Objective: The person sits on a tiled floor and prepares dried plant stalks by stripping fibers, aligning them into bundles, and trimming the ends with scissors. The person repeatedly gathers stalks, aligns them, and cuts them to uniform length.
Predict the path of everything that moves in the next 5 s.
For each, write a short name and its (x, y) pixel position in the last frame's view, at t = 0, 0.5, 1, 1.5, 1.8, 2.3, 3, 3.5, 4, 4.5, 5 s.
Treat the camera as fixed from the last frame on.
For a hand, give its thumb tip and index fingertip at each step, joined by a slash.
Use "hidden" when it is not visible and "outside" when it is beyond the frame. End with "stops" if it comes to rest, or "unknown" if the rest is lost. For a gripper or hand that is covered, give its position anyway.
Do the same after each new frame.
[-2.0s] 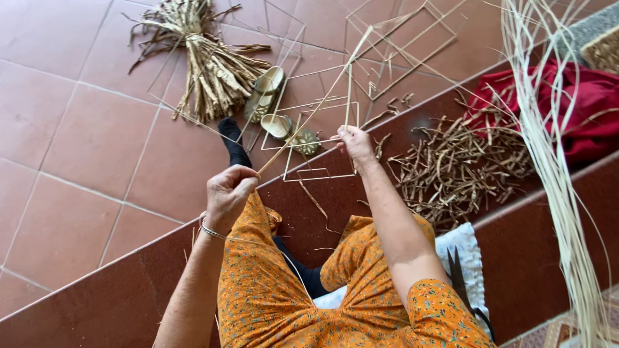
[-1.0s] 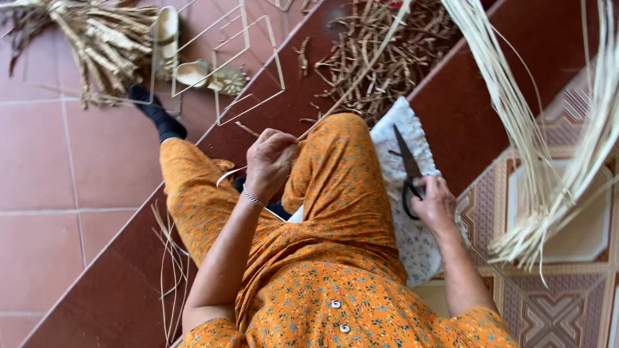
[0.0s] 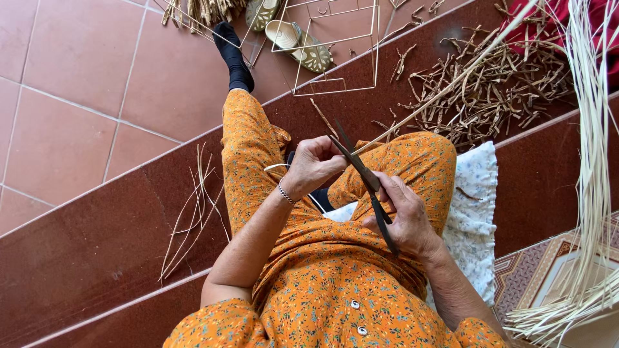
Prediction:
black metal scissors: (370, 189) (369, 194) (369, 193) (376, 193) (447, 212) (473, 225) (481, 221) stops
long thin plant strip: (430, 99) (442, 109) (465, 105) (468, 70) (468, 70) (468, 70) (468, 70) (444, 81) (450, 78) (423, 51) (423, 88)
curved pale plant strip: hidden hidden hidden (289, 162) (309, 119) (358, 12) (427, 177) (437, 130) (447, 121) (445, 118) (424, 108)
left hand: (347, 159)/(345, 159) (350, 164)/(347, 167) (351, 160)/(348, 164) (359, 160)/(357, 159) (305, 82)/(310, 87) (289, 55)/(291, 60) (334, 153)/(332, 154) (337, 128)/(336, 126) (341, 130)/(340, 132) (346, 135)/(351, 134) (342, 158)/(353, 153)
right hand: (357, 225)/(374, 172) (359, 215)/(370, 191) (360, 211)/(372, 188) (361, 205)/(367, 194) (436, 206)/(446, 194) (460, 239)/(485, 227) (444, 149)/(438, 138) (485, 144)/(475, 130) (468, 121)/(468, 115) (426, 123)/(423, 106) (387, 123)/(378, 125)

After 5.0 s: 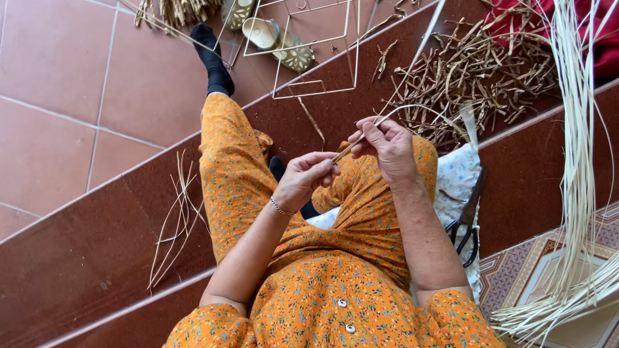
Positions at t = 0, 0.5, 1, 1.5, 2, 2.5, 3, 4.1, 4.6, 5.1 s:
long thin plant strip: (399, 89) (363, 97) (360, 80) (370, 115) (362, 132) (368, 127) (383, 122) (332, 139) (334, 143) (380, 132)
curved pale plant strip: (406, 106) (386, 111) (365, 126) (362, 121) (359, 131) (367, 131) (361, 125) (318, 140) (321, 145) (359, 128)
left hand: (326, 162)/(337, 155) (303, 166)/(313, 156) (297, 179)/(302, 175) (264, 201)/(267, 195) (264, 212)/(269, 206) (271, 218)/(277, 216) (239, 228)/(245, 226) (192, 243)/(195, 241) (198, 238)/(202, 236) (219, 221)/(223, 218)
right hand: (369, 124)/(360, 125) (350, 129)/(340, 132) (324, 146)/(319, 144) (361, 113)/(359, 103) (376, 103)/(360, 112) (390, 96)/(380, 97) (395, 88)/(386, 89) (358, 103)/(345, 108) (363, 106)/(354, 105) (432, 78)/(423, 77)

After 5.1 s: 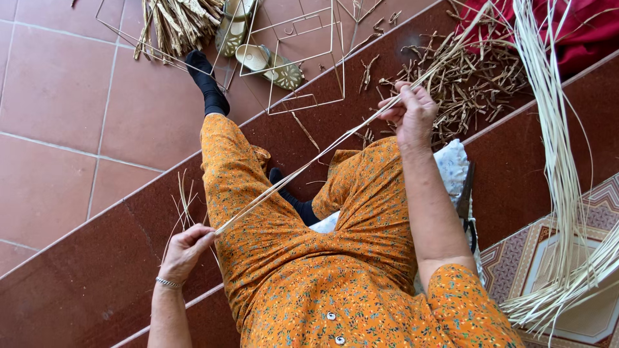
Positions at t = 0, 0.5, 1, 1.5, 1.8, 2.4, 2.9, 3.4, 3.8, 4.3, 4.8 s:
long thin plant strip: (353, 131) (399, 122) (412, 132) (440, 128) (589, 142) outside outside outside outside hidden hidden
curved pale plant strip: (343, 136) (343, 121) (329, 127) (350, 129) (350, 120) (325, 99) (321, 104) (313, 108) (319, 106) (327, 108) (339, 106)
bundle of pale plant strips: (551, 111) (551, 111) (551, 111) (551, 111) (551, 111) (551, 111) (551, 111) (551, 111) (595, 127) outside (565, 124)
left hand: (213, 237)/(217, 234) (224, 236)/(228, 230) (252, 219)/(251, 220) (301, 216)/(302, 214) (300, 210)/(301, 209) (277, 182)/(280, 178) (271, 181)/(273, 177) (275, 187)/(278, 185) (279, 191)/(283, 189) (288, 194)/(290, 192) (321, 192)/(323, 188)
right hand: (406, 85)/(397, 84) (422, 85)/(411, 86) (458, 80)/(444, 83) (403, 119)/(393, 111) (415, 144)/(406, 131) (597, 255)/(589, 250) (580, 267)/(589, 266) (533, 222)/(577, 217) (504, 197)/(558, 184) (531, 183)/(530, 184) (490, 138)/(479, 139)

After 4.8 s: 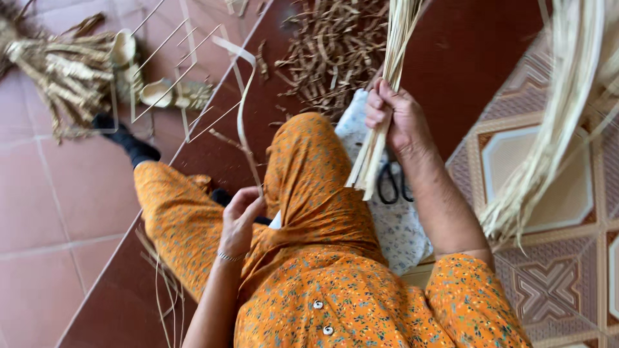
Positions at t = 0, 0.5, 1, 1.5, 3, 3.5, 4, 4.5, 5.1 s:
curved pale plant strip: (240, 111) (282, 126) (278, 115) (210, 130) (266, 118) (268, 107) (267, 104) (265, 114) (264, 111)
bundle of pale plant strips: (395, 53) (272, 118) (255, 124) (245, 124) (263, 98) (251, 118) (244, 119) (239, 120) (230, 128)
left hand: (261, 200)/(263, 195) (272, 206)/(277, 200) (262, 206)/(267, 205) (235, 193)/(242, 189) (253, 202)/(259, 201) (265, 199)/(268, 203) (265, 193)/(270, 194) (259, 190)/(264, 192) (270, 209)/(265, 214)
right hand: (386, 80)/(377, 86) (293, 129)/(286, 129) (284, 134)/(280, 130) (275, 137)/(270, 138) stops

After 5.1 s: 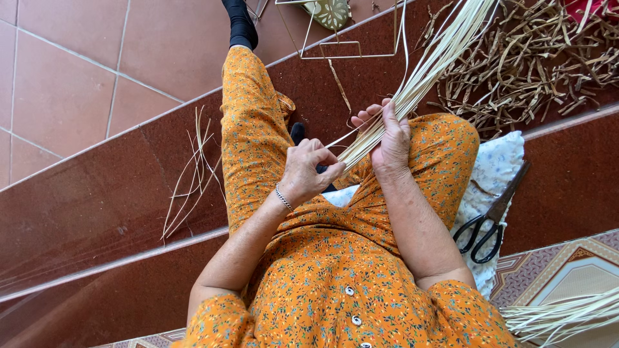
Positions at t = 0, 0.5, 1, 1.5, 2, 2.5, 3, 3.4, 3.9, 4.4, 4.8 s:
bundle of pale plant strips: (424, 75) (424, 74) (427, 63) (478, 46) (447, 78) (412, 86) (379, 86) (369, 91) (363, 97) (363, 98) (365, 103)
left hand: (339, 165)/(331, 167) (329, 161)/(321, 167) (369, 142)/(362, 146) (358, 150)/(345, 151) (302, 184)/(294, 189) (254, 206)/(245, 209) (223, 216)/(213, 221) (207, 232)/(197, 239) (193, 235)/(179, 241) (236, 168)/(226, 134) (351, 128)/(360, 116)
right hand: (392, 102)/(384, 102) (394, 101)/(384, 101) (382, 106)/(373, 106) (409, 95)/(398, 90) (428, 77)/(425, 66) (422, 65)/(409, 60) (387, 68)/(372, 66) (383, 67)/(369, 66) (366, 89)/(351, 95) (349, 101)/(333, 111) (333, 128)/(317, 137)

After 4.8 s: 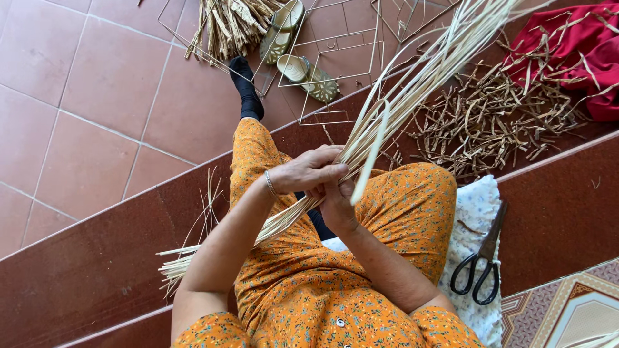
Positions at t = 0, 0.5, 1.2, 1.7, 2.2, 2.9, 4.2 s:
black metal scissors: (485, 253) (485, 253) (485, 253) (485, 253) (485, 253) (492, 244) (367, 205)
bundle of pale plant strips: (358, 150) (360, 150) (371, 164) (357, 153) (344, 166) (347, 156) (333, 164)
left hand: (347, 170)/(355, 161) (337, 161)/(350, 166) (356, 178)/(368, 181) (353, 162)/(355, 171) (367, 157)/(361, 159) (356, 155)/(353, 148) (333, 172)/(334, 175)
right hand: (332, 170)/(320, 178) (334, 173)/(318, 171) (337, 196)/(332, 195) (350, 194)/(345, 183) (467, 226)/(467, 224) (476, 264)/(496, 258) (375, 226)/(365, 203)

